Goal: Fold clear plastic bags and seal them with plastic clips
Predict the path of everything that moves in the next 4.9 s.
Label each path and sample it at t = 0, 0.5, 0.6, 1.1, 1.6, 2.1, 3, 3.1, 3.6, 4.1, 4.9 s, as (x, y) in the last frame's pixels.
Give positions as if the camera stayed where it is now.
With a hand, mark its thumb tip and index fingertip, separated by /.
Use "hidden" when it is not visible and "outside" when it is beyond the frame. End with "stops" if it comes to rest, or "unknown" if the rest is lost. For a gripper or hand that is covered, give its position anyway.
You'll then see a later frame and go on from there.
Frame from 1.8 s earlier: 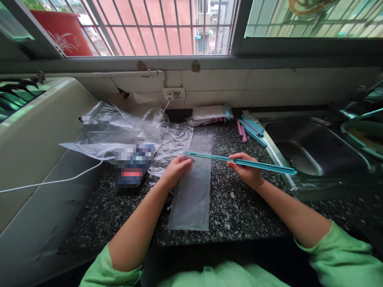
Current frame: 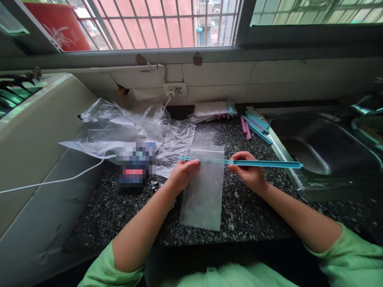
folded clear plastic bag: (203, 188) (205, 188) (205, 189) (207, 192) (209, 193) (207, 194) (208, 195) (208, 194) (215, 181) (204, 191) (199, 186)
blue sealing clip: (233, 163) (227, 161) (219, 162) (206, 164) (204, 163) (207, 163) (209, 164) (209, 164) (217, 154) (207, 161) (205, 158)
left hand: (201, 161)/(198, 165) (202, 161)/(199, 166) (203, 162)/(200, 167) (207, 166)/(205, 168) (207, 167)/(207, 168) (202, 160)/(199, 165) (203, 162)/(199, 167) (204, 162)/(201, 167) (213, 181)/(200, 188) (206, 164)/(201, 171) (203, 162)/(202, 161)
right hand: (229, 165)/(233, 159) (231, 165)/(231, 160) (232, 165)/(229, 159) (230, 167)/(225, 163) (228, 167)/(221, 163) (227, 165)/(228, 153) (225, 167)/(225, 166) (225, 166)/(226, 165) (234, 158)/(234, 159) (222, 171)/(222, 167) (224, 164)/(222, 163)

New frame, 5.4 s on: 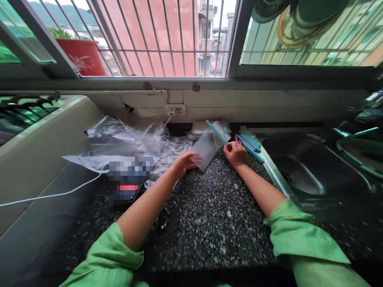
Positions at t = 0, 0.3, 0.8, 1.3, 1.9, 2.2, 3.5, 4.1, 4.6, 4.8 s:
folded clear plastic bag: (209, 146) (210, 130) (210, 127) stops
blue sealing clip: (217, 133) (225, 125) stops
clear zip plastic bag: hidden hidden hidden hidden (144, 140) (143, 140) (204, 194) (217, 218) (212, 214) (210, 213)
left hand: (197, 154)/(199, 155) (204, 141)/(201, 138) (203, 136)/(190, 131) (202, 150)/(202, 144) (142, 137)/(144, 136) (138, 128)/(140, 129) (182, 168)/(183, 171) (198, 181)/(199, 185) (190, 176)/(190, 180) (188, 175)/(188, 179)
right hand: (226, 146)/(227, 146) (227, 137)/(228, 139) (223, 132)/(226, 134) (210, 139)/(214, 144) (174, 160)/(176, 163) (175, 158)/(176, 161) (227, 174)/(224, 173) (223, 176)/(224, 177) (226, 174)/(228, 177) (229, 170)/(232, 174)

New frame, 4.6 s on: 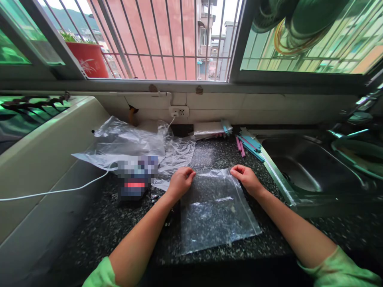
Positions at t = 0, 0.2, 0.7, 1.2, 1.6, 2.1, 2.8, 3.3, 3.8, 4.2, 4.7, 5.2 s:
clear zip plastic bag: (217, 210) (215, 209) (222, 191) (215, 182) (208, 182) (206, 178) (206, 175) (210, 169) (210, 168) (210, 171) (217, 178) (218, 174)
left hand: (194, 173)/(194, 178) (192, 172)/(192, 177) (191, 166)/(189, 161) (192, 171)/(190, 175) (189, 166)/(187, 170) (187, 164)/(185, 168) (185, 162)/(184, 165) (189, 165)/(186, 168) (186, 166)/(187, 164) (184, 166)/(184, 164) (182, 166)/(185, 168) (205, 179)/(209, 169)
right hand: (230, 171)/(231, 174) (233, 168)/(234, 171) (244, 159)/(246, 161) (240, 161)/(241, 166) (235, 170)/(240, 179) (232, 177)/(237, 181) (230, 174)/(234, 176) (234, 169)/(237, 171) (235, 169)/(237, 168) (235, 168)/(238, 167) (243, 166)/(246, 167) (240, 186)/(235, 191)

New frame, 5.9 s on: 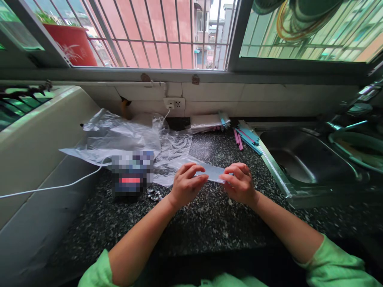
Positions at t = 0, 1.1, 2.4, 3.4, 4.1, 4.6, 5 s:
clear zip plastic bag: (209, 171) (204, 167) (210, 168) (204, 218) (202, 212) (205, 210) (204, 206)
left hand: (206, 179)/(210, 179) (204, 181)/(211, 181) (207, 183)/(212, 180) (209, 175)/(206, 180) (202, 168)/(200, 176) (207, 175)/(205, 180) (206, 174)/(204, 178)
right hand: (222, 180)/(219, 178) (228, 174)/(224, 174) (227, 180)/(222, 180) (218, 179)/(219, 180) (220, 174)/(223, 178) (221, 172)/(224, 176) (225, 168)/(224, 170)

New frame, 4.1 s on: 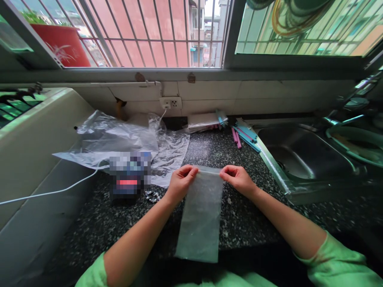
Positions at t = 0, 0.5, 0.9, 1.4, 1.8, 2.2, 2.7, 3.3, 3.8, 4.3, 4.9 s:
clear zip plastic bag: (201, 213) (204, 211) (203, 206) (201, 206) (197, 203) (196, 203) (199, 213) (198, 206) (192, 201) (188, 201) (191, 203)
blue sealing clip: hidden hidden (245, 140) (248, 140) (249, 133) (213, 162) (200, 170) (200, 171) (209, 164) (201, 169) (202, 170)
left hand: (200, 168)/(198, 176) (205, 175)/(203, 180) (204, 174)/(202, 178) (203, 173)/(201, 177) (197, 171)/(197, 174) (195, 169)/(195, 171) (199, 173)/(200, 173) (199, 169)/(199, 180) (195, 169)/(196, 169) (190, 171)/(189, 173) (189, 161)/(189, 175)
right hand: (218, 174)/(221, 178) (219, 171)/(222, 175) (223, 167)/(223, 169) (254, 149)/(256, 147) (258, 143)/(258, 143) (231, 166)/(231, 164) (227, 176)/(220, 175) (219, 180)/(218, 173) (226, 172)/(224, 169) (218, 176)/(217, 174) (219, 174)/(216, 171)

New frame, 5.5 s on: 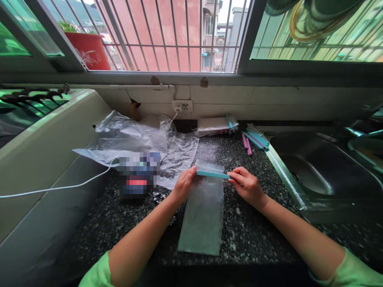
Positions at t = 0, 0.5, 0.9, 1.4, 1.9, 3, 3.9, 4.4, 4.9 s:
blue sealing clip: (213, 175) (213, 174) (213, 174) (218, 169) (230, 170) (240, 170) (235, 173) (244, 167) (238, 175)
left hand: (199, 166)/(200, 180) (198, 165)/(199, 179) (197, 165)/(198, 178) (195, 164)/(196, 176) (192, 163)/(195, 175) (191, 162)/(193, 171) (193, 161)/(194, 174) (200, 172)/(202, 171) (206, 178)/(209, 176)
right hand: (230, 178)/(225, 174) (231, 178)/(226, 174) (231, 178)/(226, 174) (234, 174)/(230, 171) (238, 174)/(235, 170) (240, 173)/(240, 169) (231, 175)/(231, 172) (239, 169)/(239, 167) (233, 175)/(232, 174)

